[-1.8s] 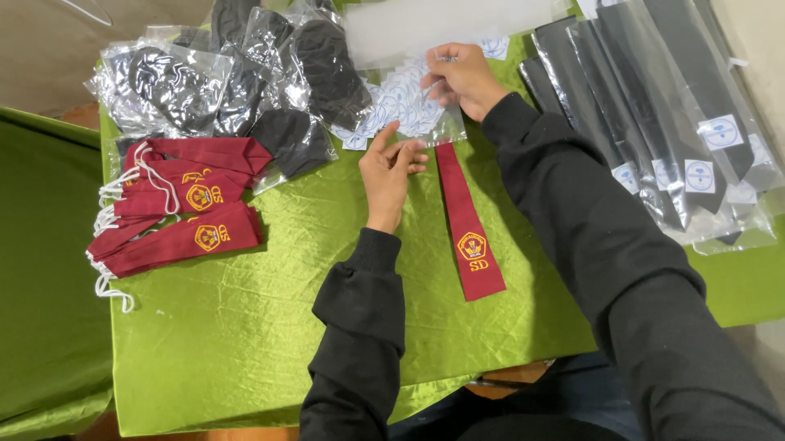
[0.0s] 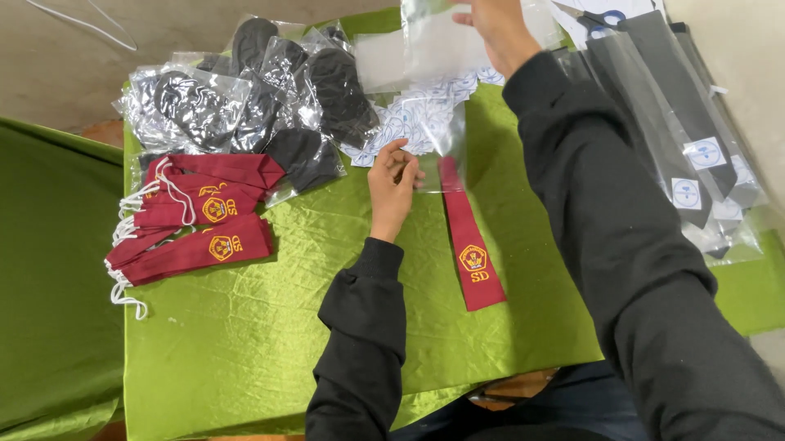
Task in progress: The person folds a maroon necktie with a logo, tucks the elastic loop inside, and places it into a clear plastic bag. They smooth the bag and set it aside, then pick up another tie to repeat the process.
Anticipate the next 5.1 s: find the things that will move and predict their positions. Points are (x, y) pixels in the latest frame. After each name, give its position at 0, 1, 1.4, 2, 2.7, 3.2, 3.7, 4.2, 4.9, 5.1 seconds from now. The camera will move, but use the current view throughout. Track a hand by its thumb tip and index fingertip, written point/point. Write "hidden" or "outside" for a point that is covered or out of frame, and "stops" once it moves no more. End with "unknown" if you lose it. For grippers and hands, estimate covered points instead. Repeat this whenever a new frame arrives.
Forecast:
maroon necktie with yellow logo: (467, 238) (470, 238) (468, 245) (467, 241) (471, 249) (471, 249) (471, 249) (475, 268) (475, 266) (473, 260)
clear plastic bag: (433, 98) (409, 116) (421, 129) (432, 137) (428, 144) (434, 148) (439, 168) (448, 179) stops
left hand: (414, 163)/(408, 142) (403, 151)/(373, 136) (409, 153)/(384, 139) (423, 170)/(408, 141) (433, 185)/(417, 164) (451, 224)/(441, 200) (463, 263)/(445, 238) (481, 304)/(448, 250) (484, 321)/(454, 264) (475, 297)/(451, 260)

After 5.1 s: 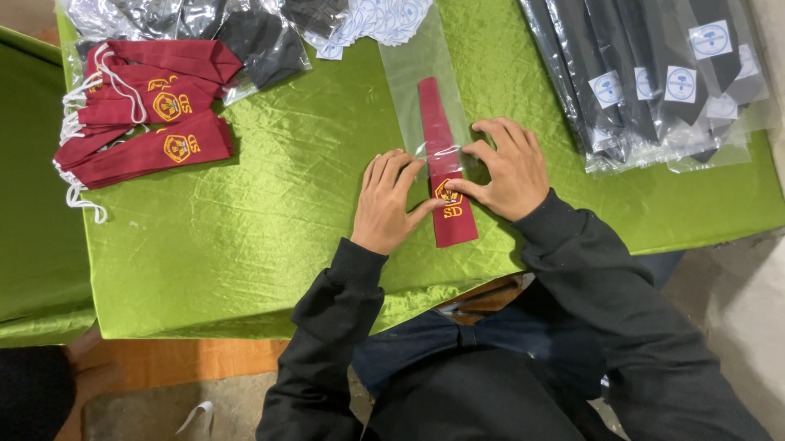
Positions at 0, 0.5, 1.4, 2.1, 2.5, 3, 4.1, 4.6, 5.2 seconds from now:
maroon necktie with yellow logo: (445, 165) (443, 163) (444, 154) (432, 140) (435, 138) (435, 130) (427, 109) (417, 95) (415, 88)
clear plastic bag: (421, 80) (416, 87) (426, 90) (426, 88) (436, 86) (436, 85) (427, 90) (418, 89) (419, 88)
left hand: (446, 205)/(422, 166) (455, 250)/(429, 171) (453, 254)/(438, 176) (461, 207)/(456, 168) (459, 209)/(453, 174) (457, 206)/(453, 177) (436, 193)/(440, 187) stops
right hand: (449, 187)/(470, 153) (455, 234)/(462, 156) (461, 230)/(462, 172) (460, 209)/(462, 197) (459, 213)/(464, 189) (450, 204)/(459, 172) (440, 212)/(445, 171) (440, 209)/(447, 164) (437, 215)/(439, 178)

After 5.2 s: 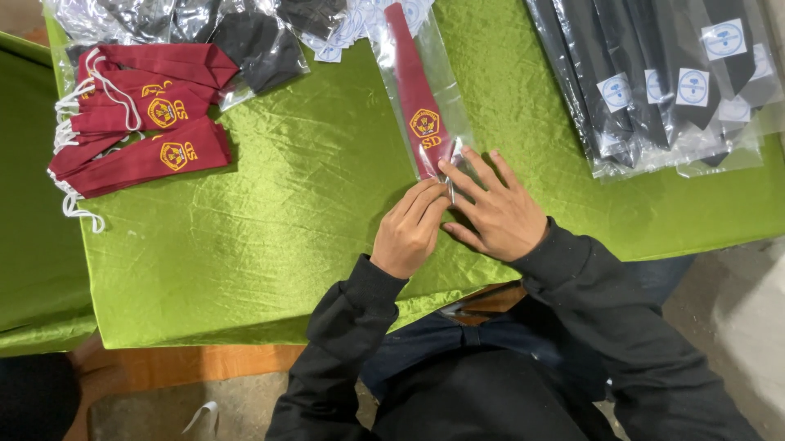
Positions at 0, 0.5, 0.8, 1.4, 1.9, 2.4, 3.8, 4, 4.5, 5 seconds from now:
maroon necktie with yellow logo: (417, 96) (434, 93) (436, 100) (432, 95) (413, 136) (412, 128) (402, 129) (392, 115) (377, 106) (381, 111)
clear plastic bag: (421, 96) (441, 96) (438, 105) (432, 103) (412, 127) (411, 120) (398, 118) (389, 106) (377, 100) (380, 102)
left hand: (443, 204)/(448, 198) (439, 200)/(433, 190) (415, 194)/(404, 167) (410, 186)/(401, 172) (386, 184)/(374, 157) (391, 187)/(368, 153) (323, 165)/(289, 144) (300, 145)/(289, 122) (274, 152)/(282, 149) (288, 146)/(248, 130)
right hand: (440, 224)/(442, 186) (450, 212)/(445, 174) (444, 220)/(441, 179) (443, 238)/(443, 212) (454, 192)/(446, 174) (349, 234)/(326, 190) (472, 76)/(484, 34) (467, 59)/(467, 21) (459, 59)/(476, 64) (486, 58)/(491, 11)

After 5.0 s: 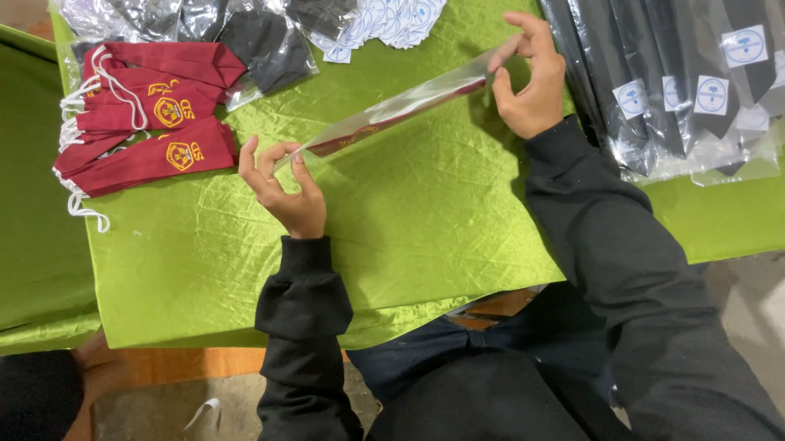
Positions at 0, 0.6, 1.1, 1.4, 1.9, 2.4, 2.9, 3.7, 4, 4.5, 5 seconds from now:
maroon necktie with yellow logo: (392, 119) (400, 122) (393, 120) (397, 120) (397, 120) (397, 120) (397, 120) (397, 120) (397, 120) (402, 126) (409, 133)
clear plastic bag: (392, 110) (392, 108) (390, 109) (391, 107) (391, 107) (391, 107) (391, 107) (391, 107) (391, 107) (397, 113) (408, 119)
left hand: (296, 152)/(257, 137) (309, 149)/(264, 127) (378, 165)/(369, 132) (377, 166)/(367, 130) (378, 169)/(370, 131) (378, 169)/(372, 131) (378, 170)/(372, 131) (467, 142)/(442, 92) (383, 156)/(342, 114) (324, 170)/(292, 158) (343, 156)/(325, 159)
right hand: (500, 65)/(507, 18) (493, 61)/(503, 23) (417, 137)/(405, 96) (390, 173)/(379, 125) (426, 132)/(446, 70) (425, 134)/(435, 83) (462, 124)/(474, 79) (473, 127)/(475, 89) (474, 126)/(472, 90) (475, 105)/(492, 62) (474, 76)/(487, 53)

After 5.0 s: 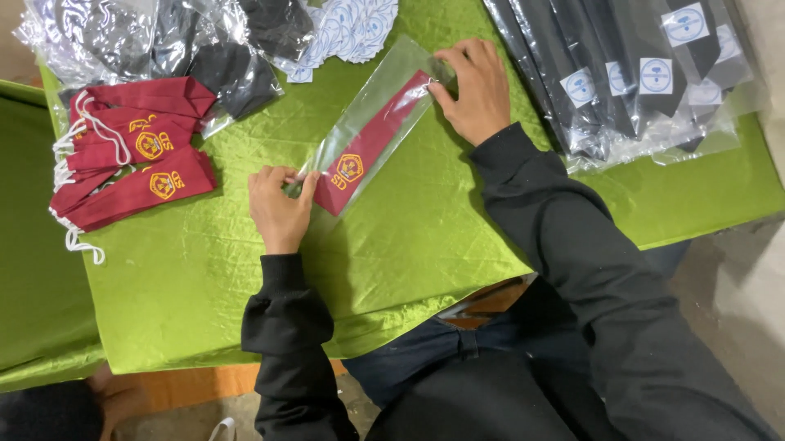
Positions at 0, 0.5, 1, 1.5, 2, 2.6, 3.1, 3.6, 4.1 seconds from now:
maroon necktie with yellow logo: (370, 145) (394, 111) (416, 117) (195, 12) (207, 26) (218, 36) stops
clear plastic bag: (367, 132) (384, 116) (403, 121) (192, 22) (205, 40) (216, 55) stops
left hand: (314, 173)/(297, 177) (374, 158)/(371, 147) (401, 177)/(390, 128) (239, 69)/(198, 67) (277, 82)/(251, 85) (307, 102)/(273, 83) (208, 154)/(181, 154) (211, 171)/(205, 185) (206, 177)/(209, 176)
right hand: (430, 84)/(439, 61) (424, 82)/(421, 68) (447, 64)/(433, 71) (450, 58)/(439, 69) (445, 62)/(435, 74) (440, 66)/(431, 77) (439, 70)/(430, 79) (440, 71)/(432, 82) (416, 63)/(428, 84)

